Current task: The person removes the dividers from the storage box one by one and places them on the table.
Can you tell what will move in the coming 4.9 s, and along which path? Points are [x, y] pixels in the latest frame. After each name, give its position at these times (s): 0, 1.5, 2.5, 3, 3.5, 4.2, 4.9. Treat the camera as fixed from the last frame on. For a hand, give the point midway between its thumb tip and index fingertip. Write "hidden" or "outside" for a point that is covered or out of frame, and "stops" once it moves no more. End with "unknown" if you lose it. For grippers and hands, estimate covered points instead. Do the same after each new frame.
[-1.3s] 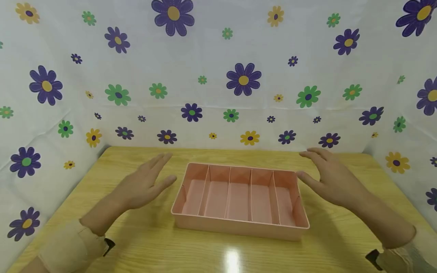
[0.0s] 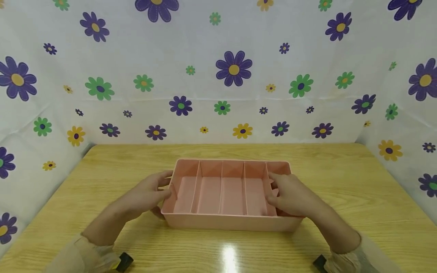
pink plastic divider: [269, 189] [272, 184] [287, 170] [309, 140] [315, 135] [306, 152] [300, 162]
right hand: [256, 182] [258, 172] [277, 155] [306, 136] [313, 137] [302, 146] [293, 164]

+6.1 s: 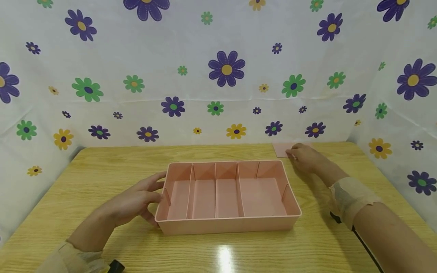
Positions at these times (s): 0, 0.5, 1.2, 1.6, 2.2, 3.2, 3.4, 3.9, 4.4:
pink plastic divider: [240, 189] [240, 189] [240, 189] [240, 189] [240, 188] [241, 185] [240, 180] [253, 155] [290, 131]
right hand: [276, 153] [288, 133] [241, 154] [231, 181] [229, 195] [234, 194] [234, 189] [242, 159] [271, 122]

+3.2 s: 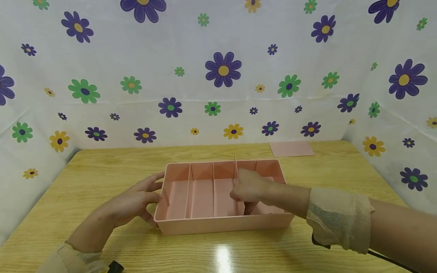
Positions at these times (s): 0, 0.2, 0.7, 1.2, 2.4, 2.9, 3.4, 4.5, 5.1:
pink storage box: [225, 197] [225, 197] [225, 197] [225, 197] [217, 194] stops
pink plastic divider: [238, 184] [238, 179] [251, 155] [286, 130] [296, 171] [297, 168] [296, 166] stops
right hand: [231, 193] [232, 188] [239, 158] [268, 122] [283, 172] [285, 170] [281, 168] stops

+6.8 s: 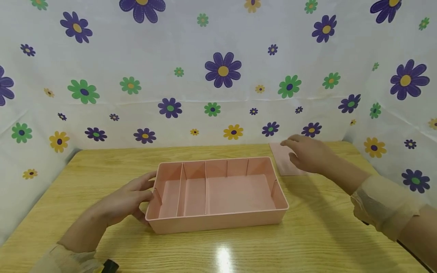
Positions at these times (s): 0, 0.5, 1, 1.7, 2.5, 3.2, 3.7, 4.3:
pink plastic divider: [206, 188] [206, 188] [207, 187] [208, 186] [208, 165] [265, 150] [302, 156] [304, 193]
right hand: [273, 150] [209, 177] [201, 199] [204, 195] [202, 180] [258, 142] [298, 155] [300, 190]

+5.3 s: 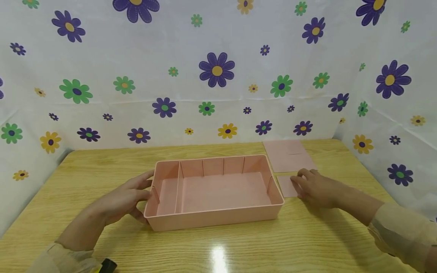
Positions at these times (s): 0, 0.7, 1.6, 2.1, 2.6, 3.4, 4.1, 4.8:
pink plastic divider: [294, 186] [293, 183] [293, 182] [293, 183] [293, 183] [293, 182] [300, 176] [300, 176]
right hand: [282, 183] [281, 180] [281, 180] [281, 180] [281, 180] [281, 181] [253, 144] [176, 187]

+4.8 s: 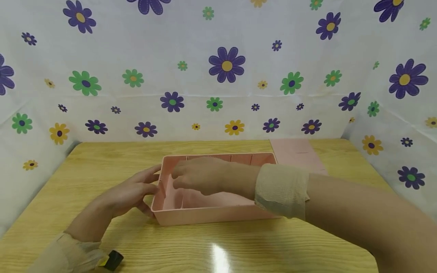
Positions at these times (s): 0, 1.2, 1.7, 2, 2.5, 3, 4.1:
pink plastic divider: [184, 184] [184, 176] [181, 172] [212, 167] [292, 154] [322, 178] [311, 217]
right hand: [183, 182] [179, 184] [183, 168] [208, 157] [282, 149] [317, 176] [305, 209]

